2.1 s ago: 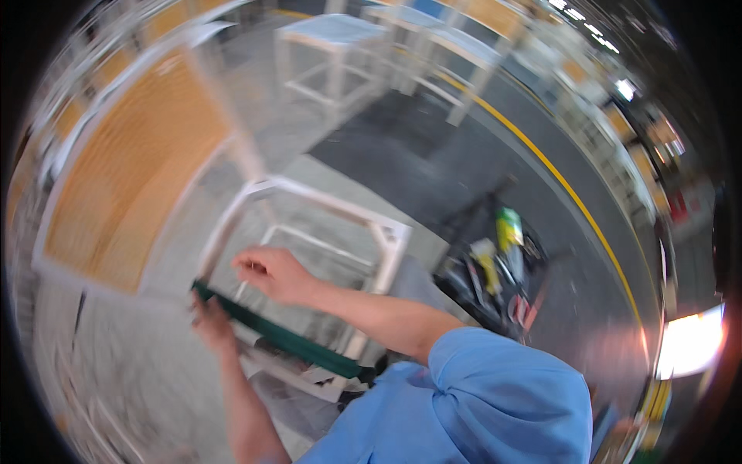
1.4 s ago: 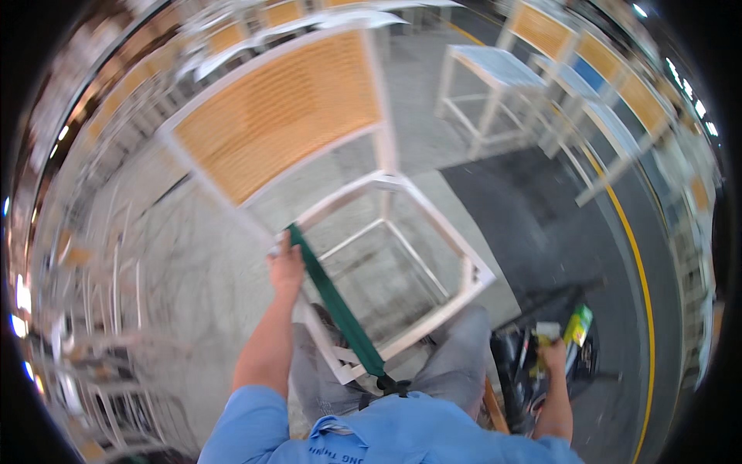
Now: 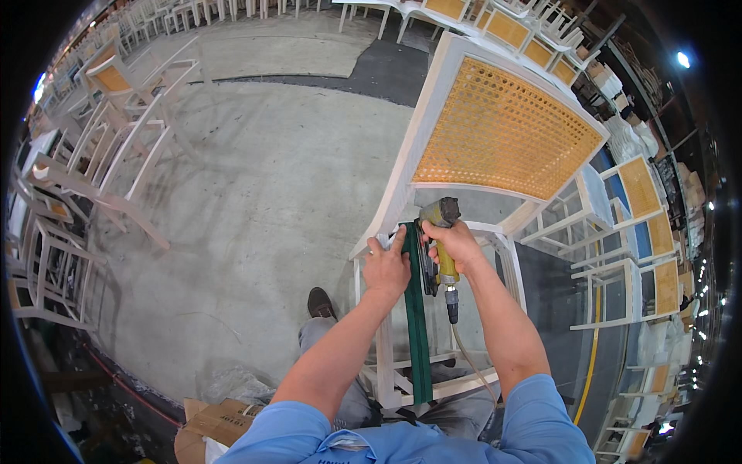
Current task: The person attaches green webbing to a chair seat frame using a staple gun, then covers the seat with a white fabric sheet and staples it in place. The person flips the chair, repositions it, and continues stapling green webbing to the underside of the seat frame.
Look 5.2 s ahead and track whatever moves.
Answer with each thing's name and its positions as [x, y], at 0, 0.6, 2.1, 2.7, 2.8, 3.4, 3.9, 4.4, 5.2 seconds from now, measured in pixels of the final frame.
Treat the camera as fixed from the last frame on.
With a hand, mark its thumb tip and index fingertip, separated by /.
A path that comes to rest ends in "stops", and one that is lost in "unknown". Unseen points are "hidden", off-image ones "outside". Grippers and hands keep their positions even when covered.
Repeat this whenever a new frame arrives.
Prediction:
white chair frame with cane back: [464, 226] [464, 225] [447, 219] [462, 204] stops
green webbing strap: [416, 313] [415, 313] [419, 313] [419, 313] [419, 313] [416, 315] [410, 296] [414, 287] [409, 292]
yellow pneumatic staple gun: [441, 241] [431, 243] [546, 334] [519, 422] stops
left hand: [405, 258]/[401, 227] [403, 259]/[401, 229] [389, 305]/[367, 275] [384, 289]/[367, 266] [372, 307]/[364, 294] [412, 381]/[408, 388] [407, 385]/[402, 388] [414, 358]/[424, 368] [401, 377]/[407, 383]
right hand: [422, 223]/[423, 228] [414, 226]/[418, 234] [534, 324]/[532, 319] [526, 408]/[517, 408] [521, 413]/[512, 414] [452, 386]/[449, 373] [394, 369]/[396, 365] [406, 360]/[398, 363] [397, 323]/[388, 327]

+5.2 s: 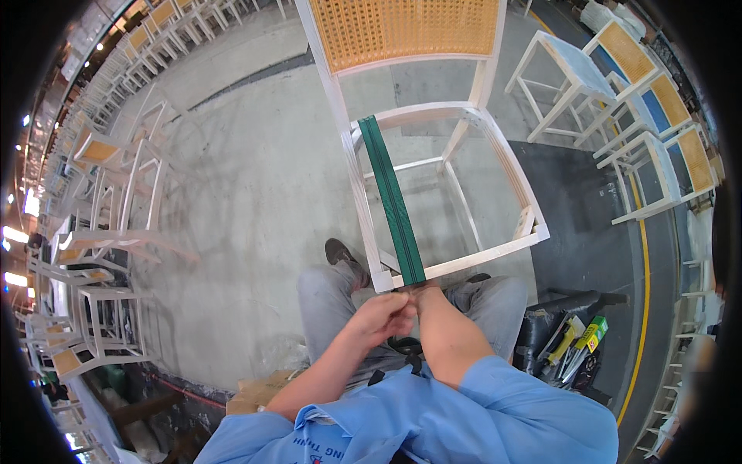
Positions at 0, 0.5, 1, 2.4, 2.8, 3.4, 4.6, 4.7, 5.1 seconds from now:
green webbing strap: [392, 206] [385, 223] [370, 224] [394, 201] [405, 194] [413, 196] [410, 196] [407, 194] [408, 207]
yellow pneumatic staple gun: [565, 339] [565, 339] [565, 339] [577, 339] [521, 296] [470, 292] [501, 320] [498, 317] [490, 307]
left hand: [399, 293]/[409, 300] [364, 253]/[371, 258] [406, 255]/[409, 275] [409, 230]/[415, 233] [423, 225]/[425, 230] [431, 233]/[427, 235] [410, 298]/[410, 290] [428, 296]/[428, 292] [432, 309]/[427, 312]
right hand: [400, 244]/[390, 251] [400, 271]/[393, 278] [394, 256]/[390, 264] [568, 342]/[580, 333] [499, 307]/[507, 288] [450, 303]/[461, 298] [484, 326]/[497, 292] [481, 324]/[496, 285] [475, 312]/[486, 273]

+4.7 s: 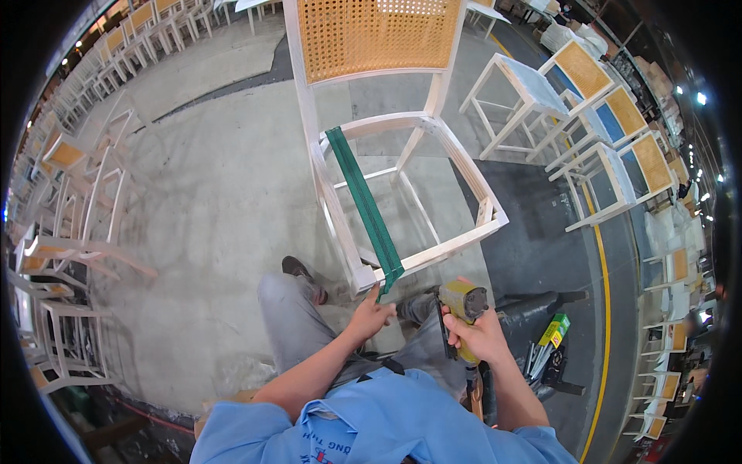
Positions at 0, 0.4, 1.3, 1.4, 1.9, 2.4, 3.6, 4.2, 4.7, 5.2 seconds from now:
green webbing strap: [366, 209] [369, 219] [379, 236] [377, 237] [372, 240] [360, 236] [341, 289] [331, 300] [327, 289] [386, 266]
yellow pneumatic staple gun: [461, 313] [453, 303] [420, 286] [417, 288] [517, 302] [514, 336] [530, 335] stops
red-handled scissors: hidden hidden hidden hidden hidden hidden [519, 354] [394, 299] [421, 283] [526, 398]
left hand: [390, 303]/[390, 300] [396, 312]/[392, 316] [377, 233]/[391, 243] [376, 233]/[388, 242] [400, 272]/[399, 258] [404, 271]/[400, 245] [344, 299]/[349, 308] [330, 284]/[339, 295] [332, 277]/[345, 274] [421, 261]/[434, 258]
right hand: [446, 320]/[456, 285] [439, 309]/[445, 274] [405, 295]/[413, 264] [402, 297]/[409, 266] [508, 299]/[509, 293] [518, 320]/[510, 326] [504, 350]/[519, 329] [397, 307]/[392, 289] [403, 294]/[406, 273] [513, 398]/[523, 397]

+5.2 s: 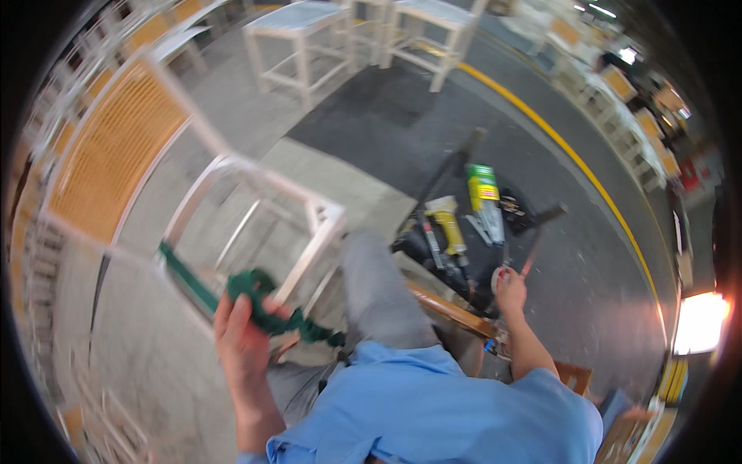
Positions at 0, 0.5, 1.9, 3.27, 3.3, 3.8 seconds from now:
white chair frame with cane back: [195, 195] [195, 195] [195, 195] [190, 218] [189, 219] [188, 236]
green webbing strap: [257, 299] [285, 258] [253, 316] [311, 244] [310, 248] [292, 286]
red-handled scissors: [503, 269] [483, 292] stops
left hand: [237, 298]/[250, 282] [284, 273]/[282, 247] [233, 324]/[252, 336] [297, 310]/[278, 314] [298, 314]/[280, 318] [283, 330]/[284, 316]
right hand: [496, 275]/[505, 266] [300, 288]/[289, 271] [322, 305]/[303, 288] [316, 222]/[304, 218] [314, 233]/[299, 227] [294, 291]/[273, 268]

